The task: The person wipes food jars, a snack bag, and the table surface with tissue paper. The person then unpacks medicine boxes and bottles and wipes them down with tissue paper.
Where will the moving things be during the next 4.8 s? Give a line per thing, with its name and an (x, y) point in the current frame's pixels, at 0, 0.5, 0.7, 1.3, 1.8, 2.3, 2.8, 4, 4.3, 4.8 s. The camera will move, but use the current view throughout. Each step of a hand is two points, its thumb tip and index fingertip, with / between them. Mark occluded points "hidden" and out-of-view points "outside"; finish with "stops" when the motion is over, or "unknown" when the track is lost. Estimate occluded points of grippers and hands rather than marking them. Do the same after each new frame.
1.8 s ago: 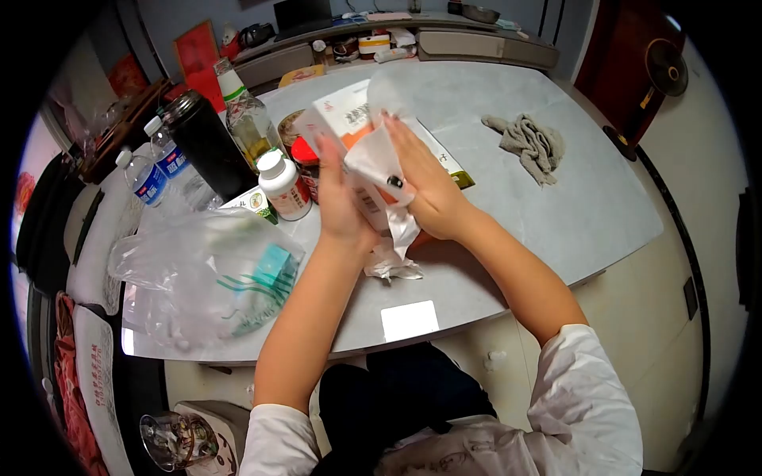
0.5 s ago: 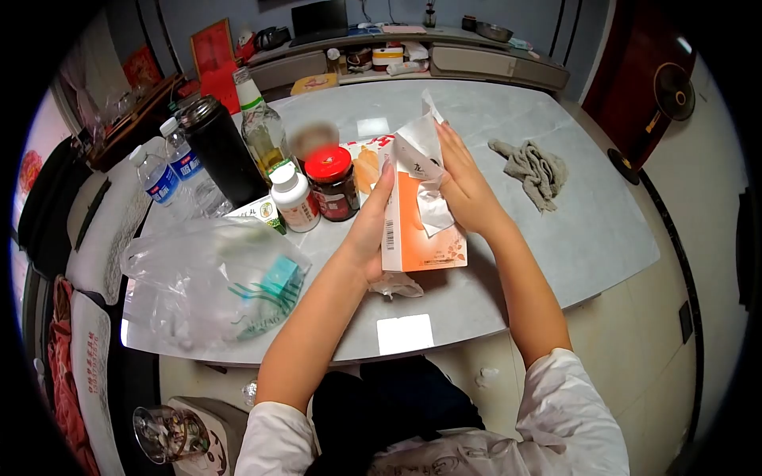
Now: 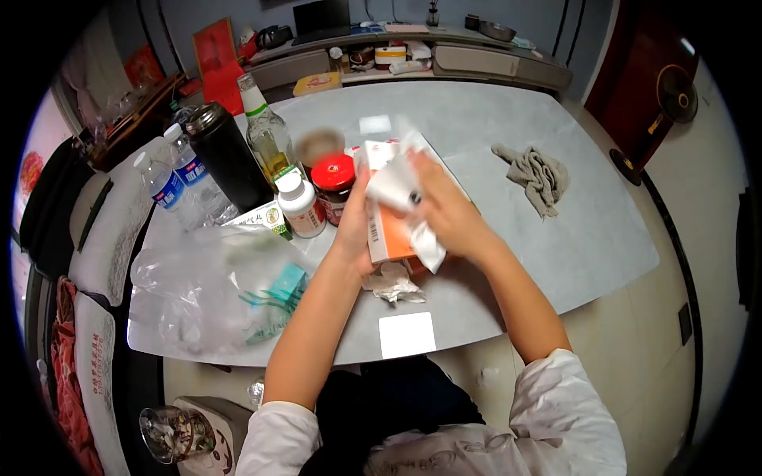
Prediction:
orange and white medicine box: (391, 214) (378, 184) (381, 173) (383, 184) (423, 203) (424, 212) stops
white tissue sheet: (402, 196) (412, 186) (426, 173) (431, 173) (449, 175) (472, 161) (470, 164) (283, 301) (286, 291) (274, 239)
small white medicine bottle with blue label: hidden hidden hidden hidden hidden hidden hidden (252, 317) (259, 302) (239, 277)
clear plastic bag with teal print: (220, 286) (220, 286) (220, 286) (220, 286) (220, 286) (220, 286) (220, 286) (237, 300) (231, 292) (225, 279)
left hand: (365, 164)/(411, 167) (328, 174)/(365, 168) (341, 168)/(345, 161) (411, 194)/(351, 164) (414, 200)/(369, 164) (411, 203)/(367, 169) (392, 195)/(367, 177) (248, 330)/(230, 319) (271, 309)/(246, 285) (245, 293)/(225, 273)
right hand: (420, 204)/(414, 158) (422, 189)/(407, 189) (434, 175)/(419, 169) (439, 185)/(425, 172) (455, 173)/(450, 177) (488, 155)/(482, 157) (480, 152)/(471, 161) (300, 286)/(310, 280) (293, 276)/(298, 268) (295, 234)/(289, 242)

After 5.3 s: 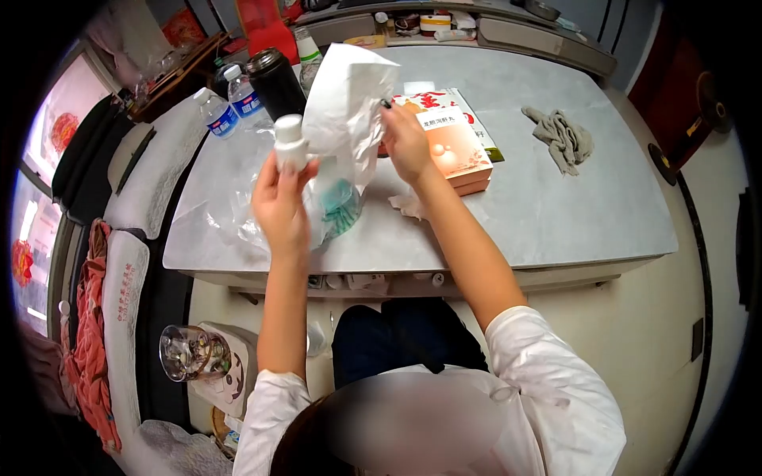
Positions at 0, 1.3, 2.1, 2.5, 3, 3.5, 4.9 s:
white tissue sheet: (349, 113) (365, 114) (370, 121) (357, 123) (354, 124) (347, 115) (326, 127)
small white medicine bottle with blue label: (290, 144) hidden hidden hidden hidden hidden (338, 148)
left hand: (285, 165)/(288, 144) (355, 118)/(366, 106) (353, 146)/(320, 105) (350, 115)/(352, 101) (355, 110)/(349, 95) (359, 119)/(340, 89) (312, 102)/(323, 116)
right hand: (385, 109)/(366, 104) (375, 103)/(377, 87) (373, 113)/(386, 105) (358, 140)/(367, 96) (360, 138)/(367, 121) (366, 120)/(381, 96) (334, 166)/(345, 135)

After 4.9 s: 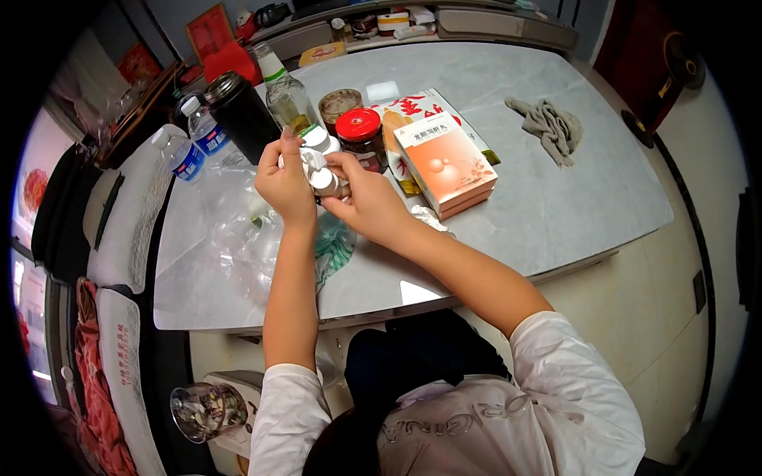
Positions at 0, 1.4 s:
white tissue sheet: (308, 159) (221, 262)
left hand: (288, 132)/(303, 146) (229, 239)/(197, 236)
right hand: (325, 204)/(331, 164) (342, 185)/(337, 169)

